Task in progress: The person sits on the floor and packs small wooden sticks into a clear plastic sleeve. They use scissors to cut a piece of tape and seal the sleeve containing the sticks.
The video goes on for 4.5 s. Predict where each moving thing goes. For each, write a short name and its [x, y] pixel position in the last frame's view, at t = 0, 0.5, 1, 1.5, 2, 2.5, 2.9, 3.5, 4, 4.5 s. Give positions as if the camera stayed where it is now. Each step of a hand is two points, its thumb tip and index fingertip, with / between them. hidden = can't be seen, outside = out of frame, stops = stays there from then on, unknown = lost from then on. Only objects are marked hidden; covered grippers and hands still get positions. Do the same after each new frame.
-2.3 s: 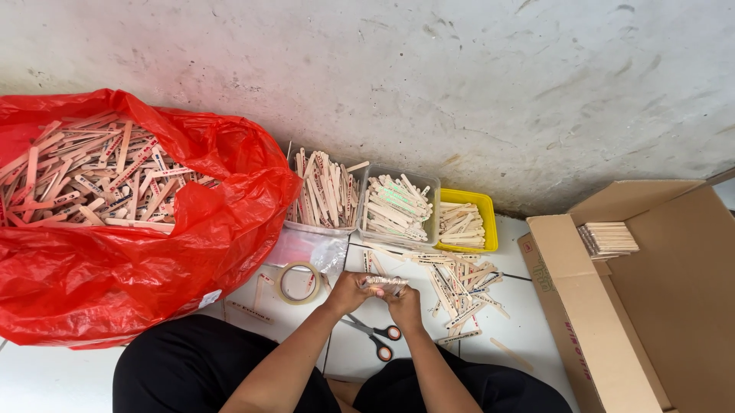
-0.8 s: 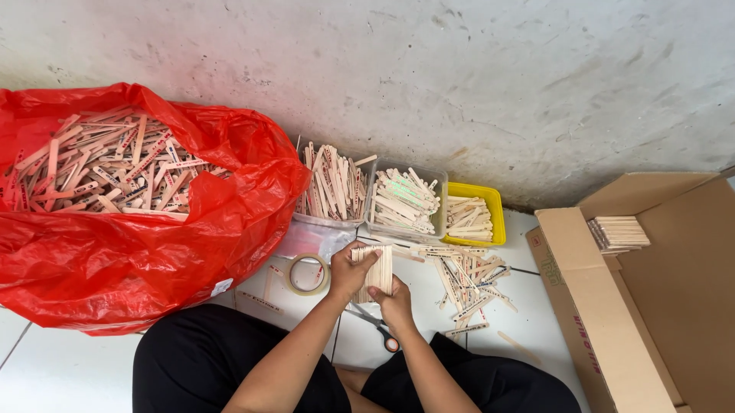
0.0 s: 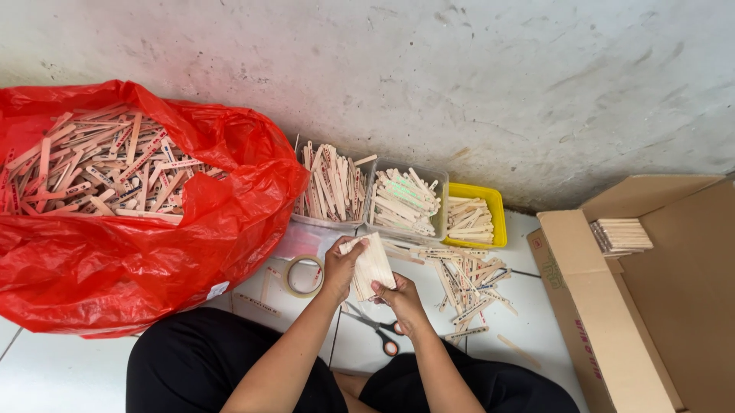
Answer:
clear plastic sleeve of wooden sticks: [369, 266] [375, 275] [377, 271] [379, 264] [384, 266] [396, 270] [395, 279] stops
left hand: [367, 243]/[361, 243] [378, 251]/[369, 258] [375, 244]/[370, 250] [368, 241]/[367, 249] [384, 259]/[372, 257] [394, 283]/[387, 277] [383, 270]/[397, 271] [395, 278]/[394, 278] [402, 280]/[401, 274] [406, 283]/[401, 275]
right hand: [369, 281]/[372, 278] [389, 273]/[388, 275] [400, 262]/[396, 268] [400, 263]/[398, 258] [401, 265]/[405, 260] [397, 274]/[415, 248] [404, 274]/[412, 254] [403, 274]/[401, 264] [403, 280]/[401, 271] [404, 282]/[397, 276]

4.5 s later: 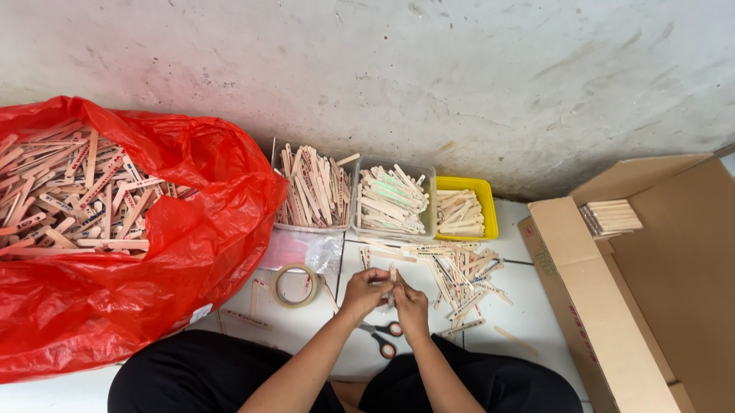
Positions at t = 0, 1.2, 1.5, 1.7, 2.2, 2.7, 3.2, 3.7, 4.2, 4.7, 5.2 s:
clear plastic sleeve of wooden sticks: [392, 283] [399, 318] [396, 310] [395, 313] [395, 307] [392, 302] [392, 307] [396, 304] [394, 302] [415, 311] [410, 315]
left hand: [398, 285]/[393, 277] [384, 270]/[383, 273] [378, 265]/[381, 265] [381, 271]/[384, 269] [385, 269]/[388, 264] [378, 269]/[364, 255] [379, 265]/[363, 260] [381, 270]/[370, 254] [377, 277]/[376, 269] [323, 271]/[317, 252] [298, 308]/[308, 262]
right hand: [396, 285]/[388, 279] [393, 276]/[392, 269] [401, 268]/[398, 264] [400, 268]/[398, 267] [401, 268]/[399, 259] [401, 268]/[408, 259] [402, 271]/[413, 262] [406, 267]/[414, 260] [402, 270]/[402, 269] [424, 268]/[426, 262] [419, 274]/[424, 264]

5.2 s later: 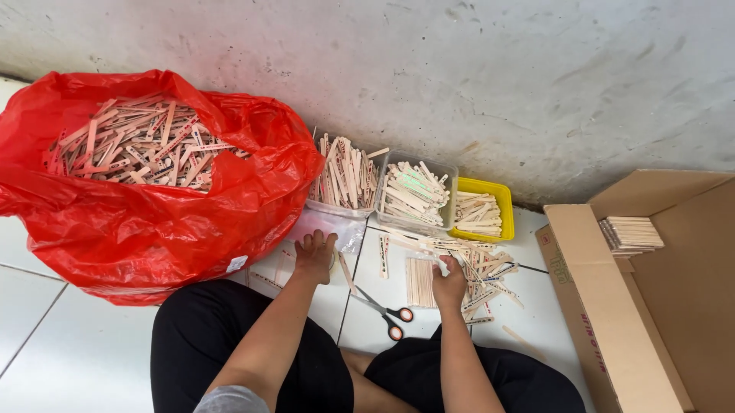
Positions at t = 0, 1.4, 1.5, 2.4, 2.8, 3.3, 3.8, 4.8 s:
roll of clear tape: hidden [398, 285] [398, 284] [386, 279] [366, 277] [366, 287] [365, 289] [311, 270]
black and orange scissors: [384, 312] [384, 312] [384, 312] [388, 314] [419, 294] [410, 289] [411, 290] [369, 313]
left hand: [319, 281]/[333, 240] [400, 310]/[405, 258] [398, 310]/[404, 258] [389, 292]/[396, 244] [367, 301]/[377, 243] [361, 309]/[381, 255] [361, 313]/[382, 259] [406, 278]/[400, 244]
right hand: [435, 266]/[440, 258] [405, 257]/[404, 254] [403, 258]/[404, 252] [391, 328]/[397, 320] [416, 307]/[411, 286] [418, 311]/[412, 289] [420, 312]/[415, 289] [433, 277]/[442, 272]

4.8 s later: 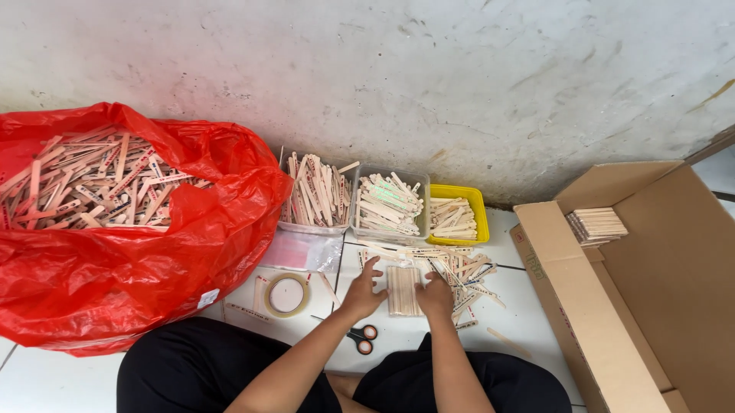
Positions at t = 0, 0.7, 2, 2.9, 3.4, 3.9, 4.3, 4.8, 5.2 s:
clear plastic sleeve of wooden sticks: [403, 290] [395, 262] [395, 282] [395, 270] [396, 274] [396, 277] [392, 268] [398, 266] [400, 265]
left hand: [387, 292]/[378, 258] [373, 265]/[358, 233] [379, 275]/[385, 267] [376, 270]/[380, 258] [380, 274]/[387, 266] [383, 273]/[376, 263] [382, 270]/[377, 267] [377, 273]/[377, 272] [378, 274]/[380, 275]
right hand: [414, 286]/[423, 280] [401, 265]/[413, 247] [405, 273]/[403, 272] [402, 270]/[404, 262] [405, 271]/[404, 273] stops

